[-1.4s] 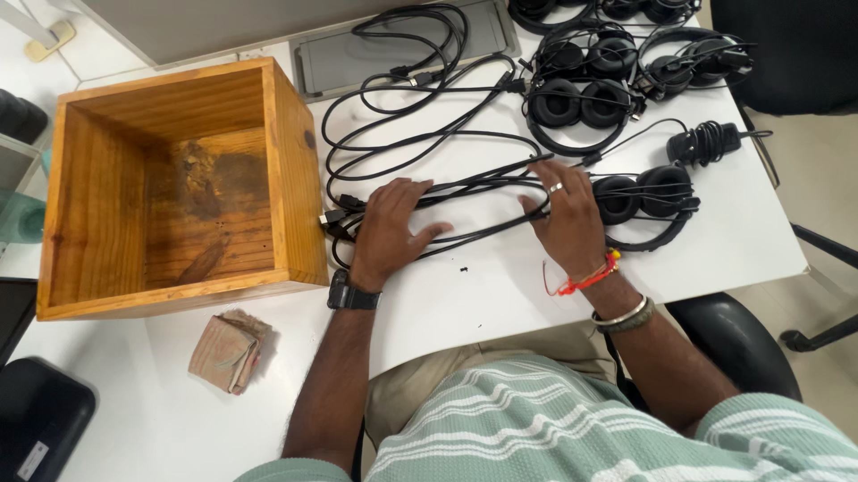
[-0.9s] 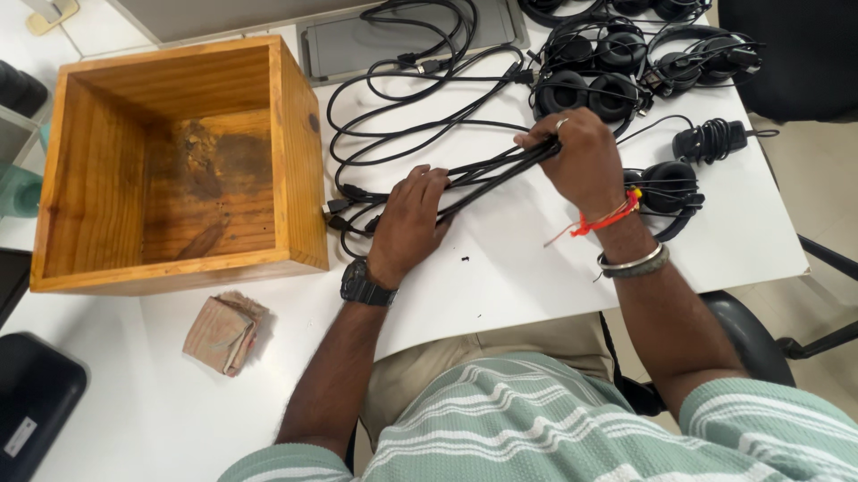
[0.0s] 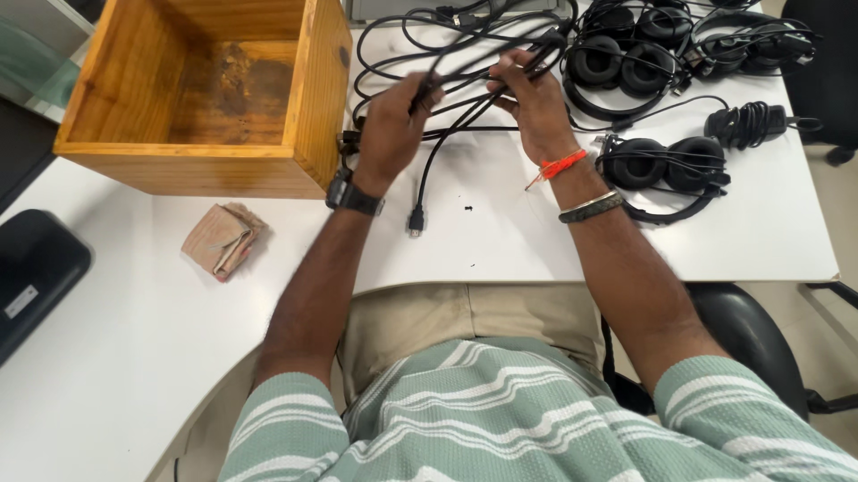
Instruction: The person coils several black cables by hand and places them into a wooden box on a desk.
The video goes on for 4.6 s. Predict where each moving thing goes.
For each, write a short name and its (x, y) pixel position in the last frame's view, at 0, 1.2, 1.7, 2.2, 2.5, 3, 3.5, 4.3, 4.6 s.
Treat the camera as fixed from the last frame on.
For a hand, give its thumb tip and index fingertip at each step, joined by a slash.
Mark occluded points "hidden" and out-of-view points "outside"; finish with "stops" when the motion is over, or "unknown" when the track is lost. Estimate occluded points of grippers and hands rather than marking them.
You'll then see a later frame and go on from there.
black HDMI cable: (463, 78) (380, 10) (410, 37) (415, 50) (389, 61) (402, 63) (393, 107) (397, 153) (397, 154)
left hand: (440, 91)/(436, 82) outside (358, 24)/outside (374, 46)/(391, 10) (343, 38)/(356, 10) (386, 74)/(306, 19) (443, 122)/(450, 106) (463, 126)/(461, 119) (472, 130)/(473, 131)
right hand: (508, 63)/(503, 60) (527, 61)/(525, 42) (434, 135)/(443, 134) (437, 160)/(438, 132) (459, 152)/(445, 145) (483, 125)/(444, 129) (505, 93)/(467, 128) (507, 96)/(476, 65) (483, 118)/(467, 104)

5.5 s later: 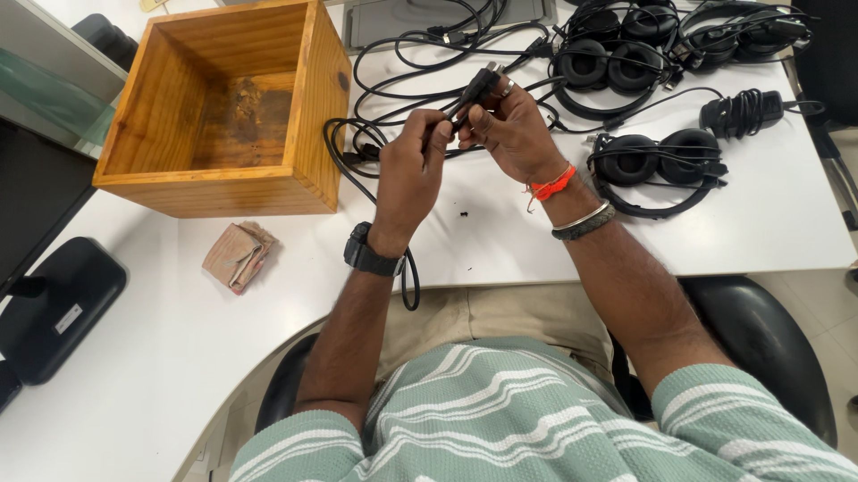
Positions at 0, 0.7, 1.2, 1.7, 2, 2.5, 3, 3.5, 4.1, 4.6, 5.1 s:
black HDMI cable: (395, 161) (406, 144) (452, 127) (460, 174) (473, 187) (456, 182) (378, 186) (373, 175) (398, 181) (410, 155) (447, 158)
left hand: (448, 126)/(444, 126) (434, 154)/(421, 112) (404, 156)/(348, 108) (476, 202)/(467, 151) (485, 172)/(500, 179) (454, 145)/(459, 171) (327, 112)/(355, 126) (261, 130)/(293, 130) (295, 130)/(324, 135) (390, 124)/(414, 142) (456, 144)/(458, 136)
right hand: (475, 108)/(471, 98) (526, 71)/(517, 74) (599, 42)/(584, 47) (575, 64)/(558, 68) (561, 70)/(540, 74) (538, 58)/(491, 72) (478, 106)/(452, 122) (468, 161)/(451, 156) (461, 134)/(449, 124) (504, 89)/(488, 64) (481, 184)/(481, 58)

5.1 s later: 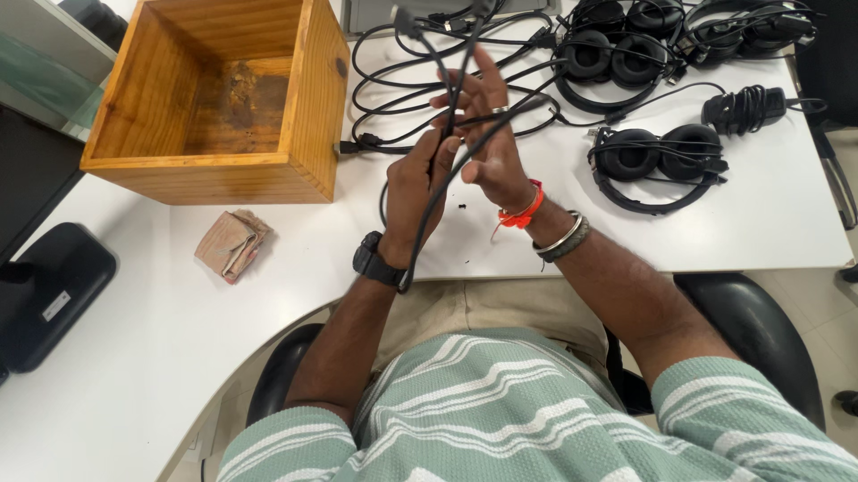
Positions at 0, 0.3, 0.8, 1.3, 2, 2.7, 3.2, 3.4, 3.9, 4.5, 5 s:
black HDMI cable: (442, 154) (441, 147) (414, 137) (411, 136) (453, 150) (481, 172) (476, 176) (459, 190) (454, 193) (480, 197) (478, 190)
left hand: (452, 140)/(455, 132) (453, 145)/(443, 130) (415, 130)/(406, 120) (419, 135)/(408, 120) (461, 159)/(462, 147) (480, 180)/(492, 198) (458, 146)/(443, 119) (449, 138)/(439, 106) (439, 98)/(464, 93) (467, 78)/(502, 67) (470, 69)/(510, 93)
right hand: (476, 181)/(479, 52) (475, 139)/(500, 37) (467, 111)/(476, 81) (517, 147)/(477, 39) (512, 67)/(482, 43) (492, 76)/(483, 57) (465, 97)/(466, 103) (444, 134)/(444, 134) (448, 132)/(445, 142) (467, 108)/(475, 136) (464, 107)/(472, 133)

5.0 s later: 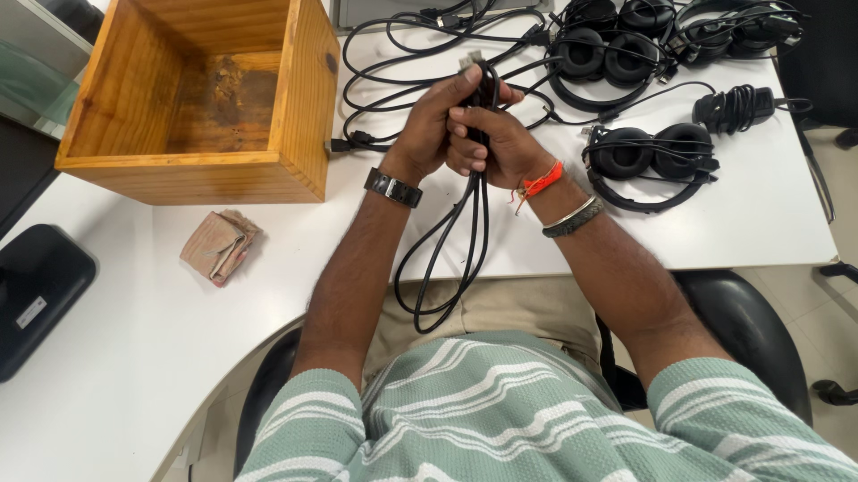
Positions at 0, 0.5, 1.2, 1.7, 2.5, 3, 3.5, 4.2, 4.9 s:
black HDMI cable: (473, 190) (431, 115) (412, 100) (396, 91) (380, 74) (364, 61) (362, 75) (353, 76) (363, 61)
left hand: (466, 68)/(506, 93) outside outside outside (262, 3)/(295, 6) (218, 32)/(257, 28) (213, 52)/(251, 47) (198, 25)/(240, 42) (198, 8)/(236, 20)
right hand: (459, 106)/(467, 133) (427, 140)/(418, 137) (424, 156)/(415, 128) (425, 158)/(405, 120) (459, 143)/(437, 66) (479, 92)/(499, 28) (499, 82)/(491, 37) (525, 50)/(482, 78) (484, 81)/(496, 116)

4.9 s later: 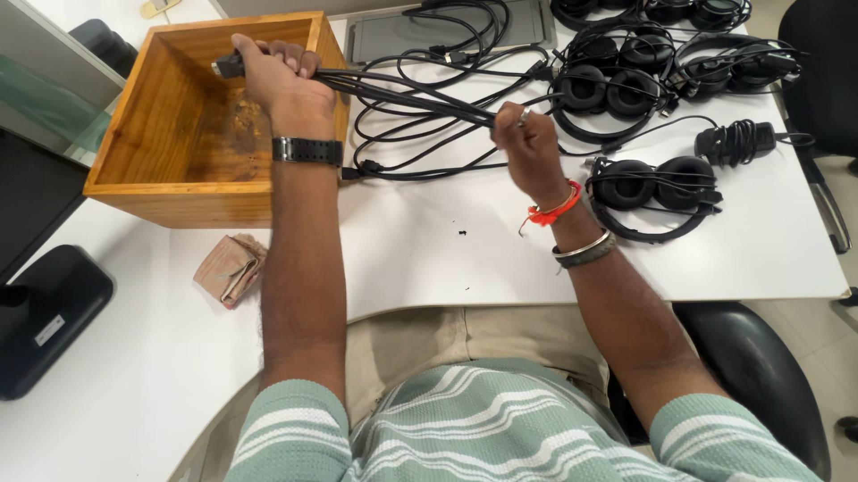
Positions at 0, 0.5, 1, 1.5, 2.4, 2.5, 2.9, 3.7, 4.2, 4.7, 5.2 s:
black HDMI cable: (382, 90) (381, 88) (469, 123) (523, 118) (505, 110) (501, 108) (488, 116) (485, 123) (475, 123) (482, 133) (525, 117)
left hand: (230, 39)/(264, 50) (232, 38)/(264, 43) (314, 65)/(351, 74) (385, 83)/(412, 89) (403, 92)/(410, 62) (404, 95)/(411, 64) (363, 91)/(388, 52) (328, 102)/(364, 119) (315, 111)/(353, 130) (336, 94)/(365, 123) (385, 74)/(407, 102)
right hand: (497, 112)/(507, 144) (491, 132)/(500, 114) (483, 167)/(474, 78) (542, 93)/(519, 110) (519, 94)/(500, 96) (519, 94)/(502, 91) (501, 104)/(492, 104) (555, 78)/(521, 92) (598, 55)/(572, 56) (581, 66)/(562, 84) (488, 108)/(475, 120)

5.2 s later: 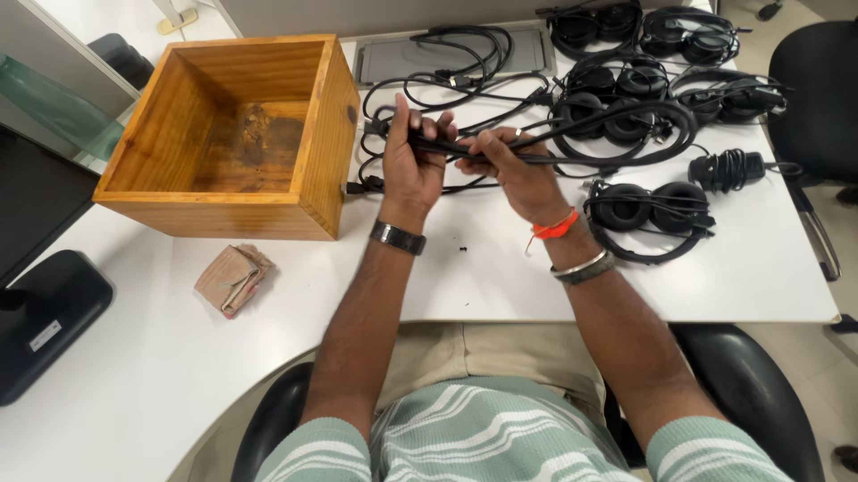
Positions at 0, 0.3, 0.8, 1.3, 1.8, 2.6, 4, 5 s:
black HDMI cable: (523, 145) (543, 132) (547, 136) (548, 135) (554, 145) (524, 157) (518, 169) (342, 112)
left hand: (394, 100)/(413, 127) (411, 115)/(404, 97) (412, 126)/(395, 99) (378, 124)/(401, 103) (442, 136)/(431, 124) (487, 191)/(495, 216) (495, 227)/(489, 251) (323, 163)/(349, 180)
right hand: (489, 136)/(476, 145) (516, 112)/(501, 130) (517, 116)/(503, 135) (527, 112)/(517, 134) (501, 136)/(497, 155) (494, 150)/(497, 170) (540, 113)/(523, 150) (582, 95)/(527, 91)

